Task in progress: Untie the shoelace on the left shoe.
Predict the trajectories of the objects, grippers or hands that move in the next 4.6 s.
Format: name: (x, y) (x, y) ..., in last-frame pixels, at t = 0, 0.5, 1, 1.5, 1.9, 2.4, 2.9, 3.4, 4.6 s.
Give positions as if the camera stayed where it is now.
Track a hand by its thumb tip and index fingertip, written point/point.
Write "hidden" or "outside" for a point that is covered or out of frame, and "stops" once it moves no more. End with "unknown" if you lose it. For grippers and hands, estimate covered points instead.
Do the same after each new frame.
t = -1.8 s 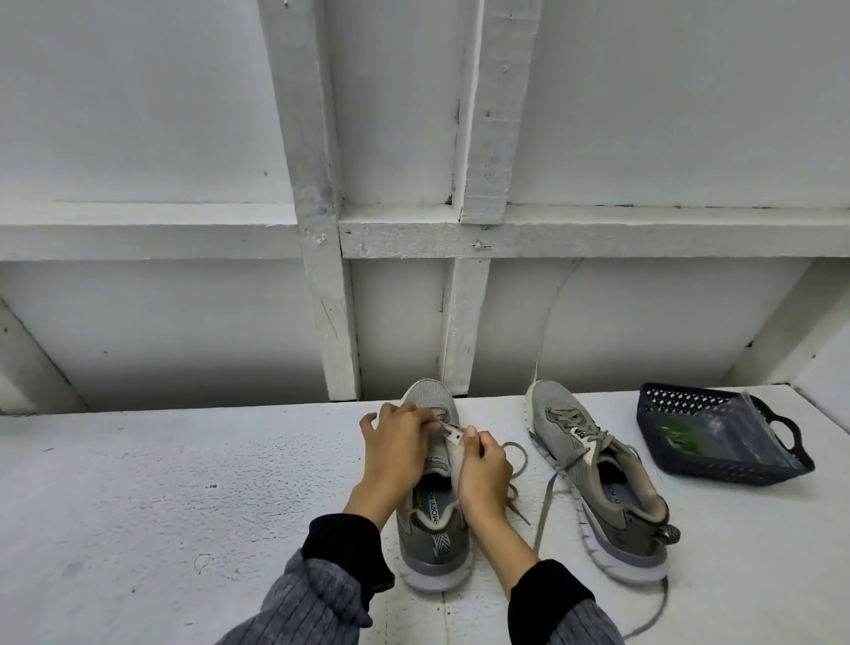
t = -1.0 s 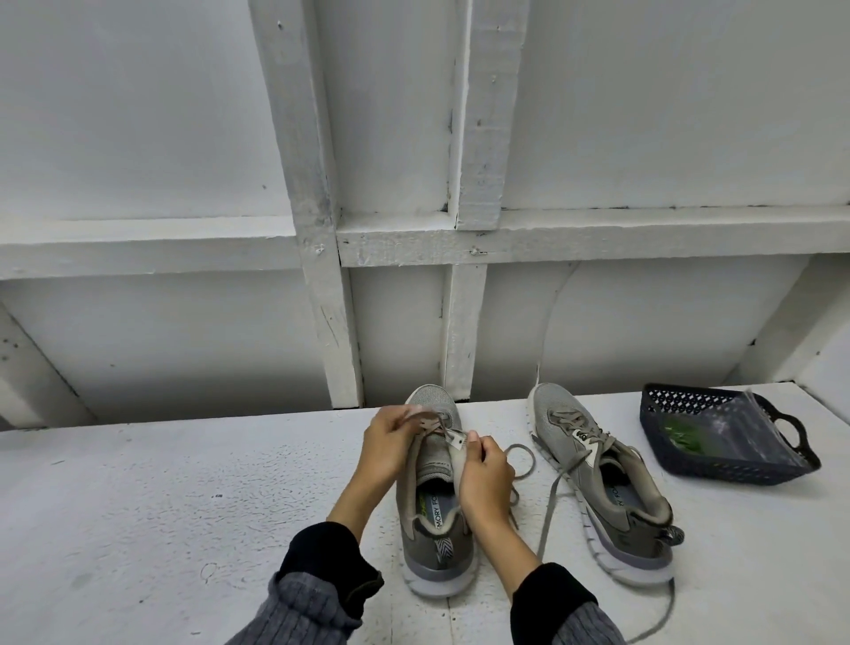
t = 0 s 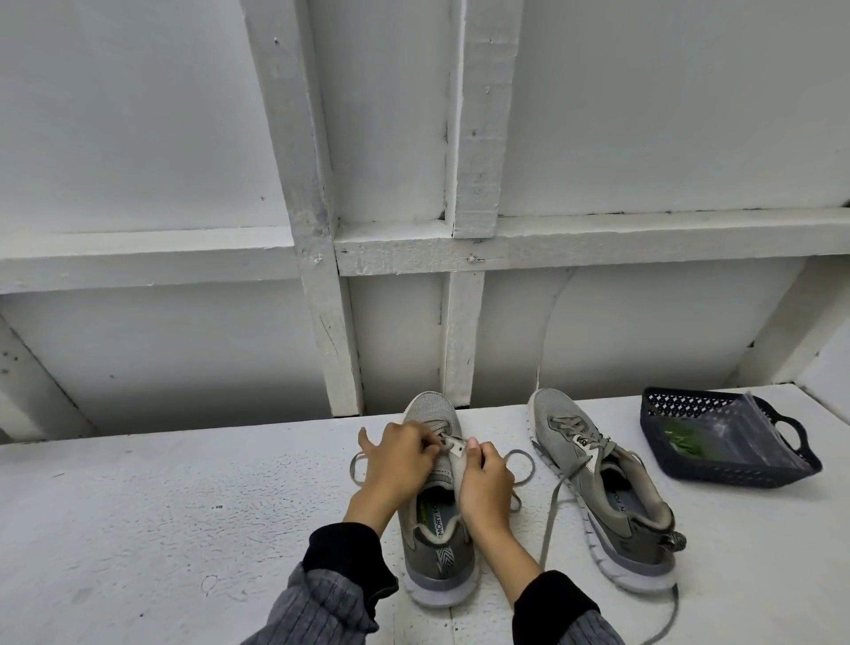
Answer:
gray shoelace: (441, 438) (425, 440) (427, 436) (432, 430) (435, 430) (432, 435) (432, 436) (417, 445) (418, 445)
left hand: (436, 439)/(440, 446) (354, 424)/(358, 419) (397, 436)/(399, 449) (428, 431)/(419, 436) (425, 439)/(424, 438) (407, 440)/(405, 446) (403, 439)/(401, 447) (403, 452)/(404, 456) (403, 454)/(404, 461)
right hand: (474, 439)/(465, 464) (473, 438)/(464, 465) (466, 434)/(465, 463) (443, 430)/(445, 437) (448, 431)/(449, 441) (462, 434)/(464, 442) (467, 438)/(465, 449) (419, 430)/(415, 421) (423, 442)/(418, 439)

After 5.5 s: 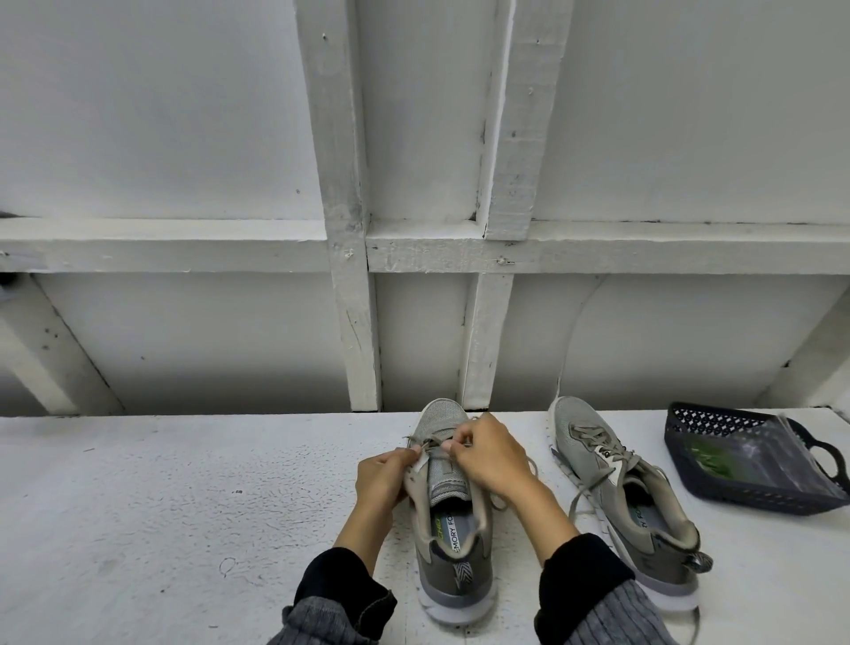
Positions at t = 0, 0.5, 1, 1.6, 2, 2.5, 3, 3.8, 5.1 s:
gray shoelace: (442, 443) (473, 438) (465, 439) (458, 442) (462, 441) (450, 438) (459, 438) (457, 439) (437, 440)
left hand: (419, 453)/(419, 461) (419, 452)/(421, 459) (421, 451)/(422, 457) (418, 448)/(419, 457) (455, 443)/(463, 431) (410, 419)/(412, 419) (449, 426)/(449, 440) (455, 441)/(452, 440) (387, 444)/(395, 452)
right hand: (441, 437)/(448, 450) (516, 375)/(507, 389) (488, 435)/(491, 442) (488, 450)/(490, 463) (491, 440)/(500, 453) (493, 441)/(482, 459) (489, 441)/(486, 475) (491, 442)/(477, 454) (491, 442)/(475, 455)

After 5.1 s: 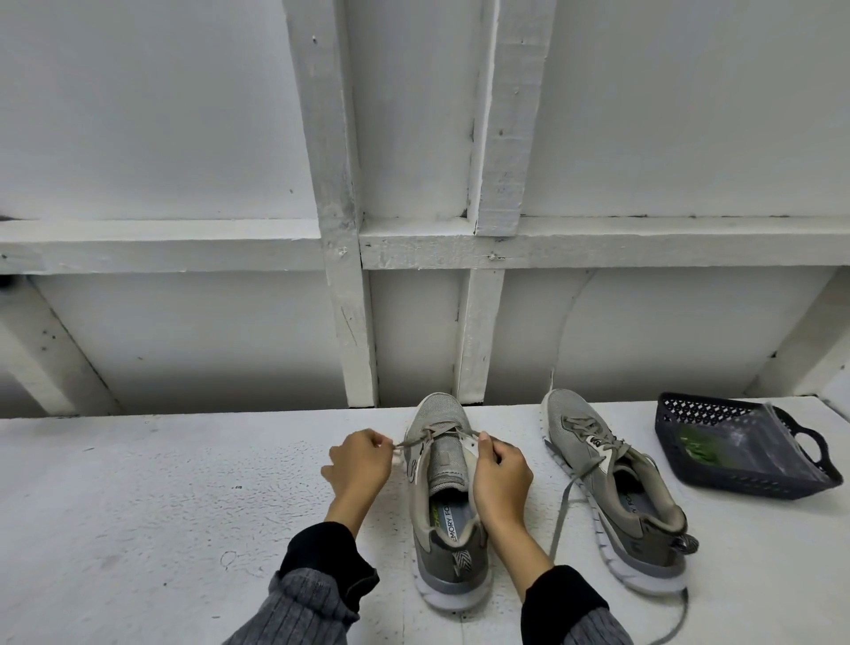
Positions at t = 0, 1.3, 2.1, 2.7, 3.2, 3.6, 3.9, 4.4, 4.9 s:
gray shoelace: (432, 434) (440, 433) (440, 432) (432, 432) (425, 436) (444, 429) (446, 430) (430, 435) (458, 428)
left hand: (383, 439)/(391, 446) (414, 436)/(408, 429) (416, 440)/(416, 442) (417, 445)/(419, 450) (416, 446)/(418, 450) (413, 444)/(414, 448) stops
right hand: (485, 434)/(469, 447) (466, 429)/(468, 431) (472, 431)/(469, 438) (444, 413)/(435, 410) (434, 435)/(431, 436) (474, 417)/(466, 415) (474, 399)/(467, 394) (436, 425)/(429, 429) (503, 416)/(498, 420)

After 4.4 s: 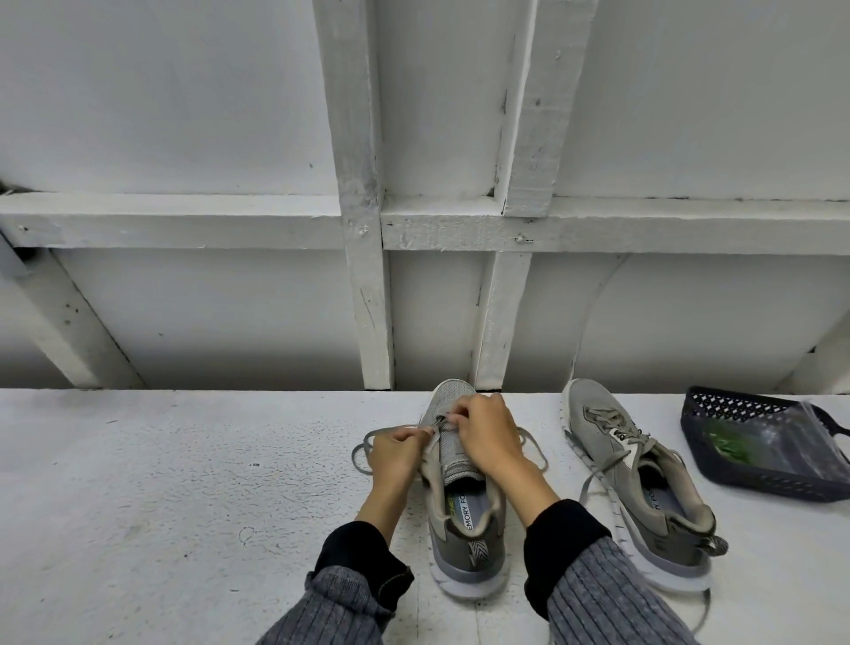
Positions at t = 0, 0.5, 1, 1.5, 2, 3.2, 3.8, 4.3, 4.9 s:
gray shoelace: (448, 422) (476, 415) (444, 423) (453, 417) (497, 433) (487, 425) (491, 429) (481, 421) (480, 419)
left hand: (432, 429)/(435, 433) (431, 426)/(432, 430) (431, 427)/(434, 429) (432, 427)/(434, 433) (432, 426)/(434, 433) (431, 427)/(433, 434) (434, 428)/(434, 436) (436, 427)/(435, 435) (466, 425)/(465, 424)
right hand: (455, 411)/(447, 415) (523, 405)/(518, 409) (454, 421)/(443, 416) (460, 407)/(453, 410) (554, 400)/(546, 400) (492, 378)/(485, 386) (499, 417)/(499, 422) (498, 424)/(489, 433) (496, 421)/(486, 432)

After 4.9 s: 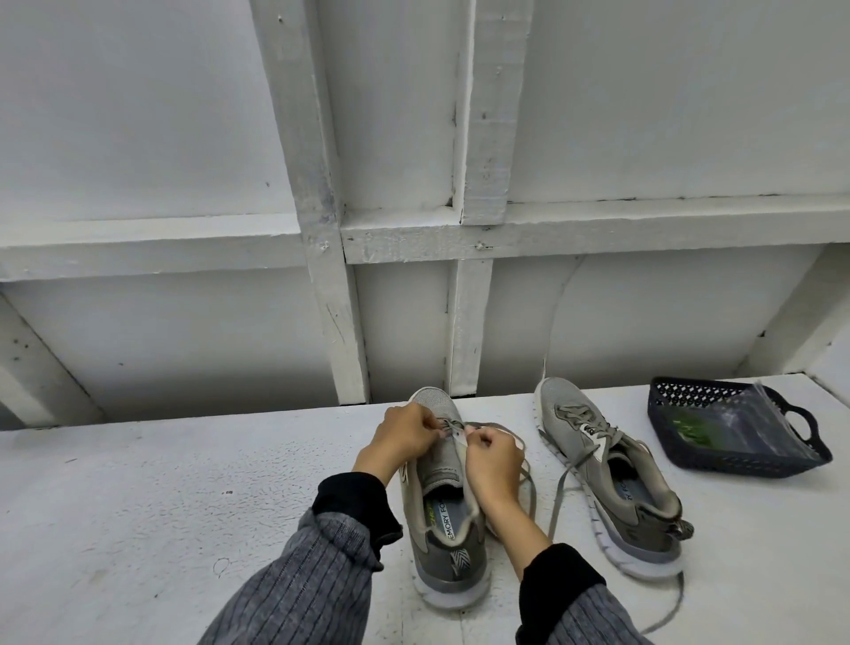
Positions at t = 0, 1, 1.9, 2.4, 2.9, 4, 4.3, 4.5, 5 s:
gray shoelace: (454, 426) (444, 422) (412, 430) (425, 424) (428, 422) (410, 427) (410, 427) (406, 425) (369, 420)
left hand: (442, 433)/(441, 432) (423, 404)/(427, 402) (314, 429)/(326, 430) (408, 400)/(412, 399) (422, 401)/(424, 412) (396, 420)/(402, 416) (407, 417)/(408, 426) (396, 414)/(398, 426) (319, 417)/(325, 418)
right hand: (470, 427)/(461, 439) (472, 427)/(463, 440) (473, 427)/(464, 447) (473, 427)/(463, 446) (472, 428)/(463, 447) (471, 426)/(463, 444) (458, 439)/(454, 438) stops

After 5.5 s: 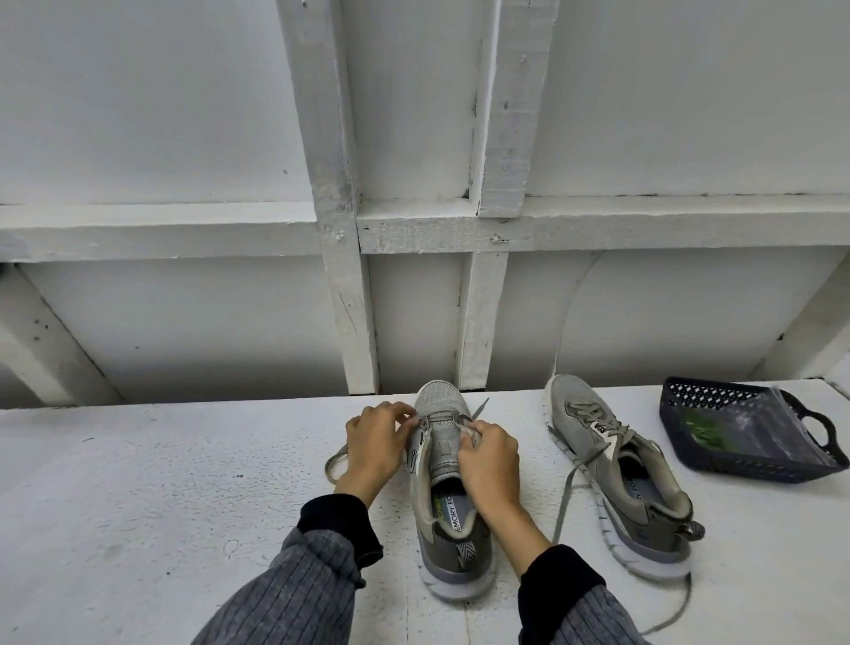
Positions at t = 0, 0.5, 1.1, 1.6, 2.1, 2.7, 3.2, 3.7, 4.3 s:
gray shoelace: (408, 419) (405, 413) (369, 432) (385, 426) (376, 410) (383, 422) (372, 417) (344, 439) (347, 442)
left hand: (416, 410)/(415, 409) (400, 406)/(400, 414) (321, 415)/(328, 414) (411, 410)/(411, 400) (363, 395)/(370, 397) (400, 410)/(406, 394) (359, 407)/(362, 412) (416, 417)/(429, 409) (412, 428)/(408, 430)

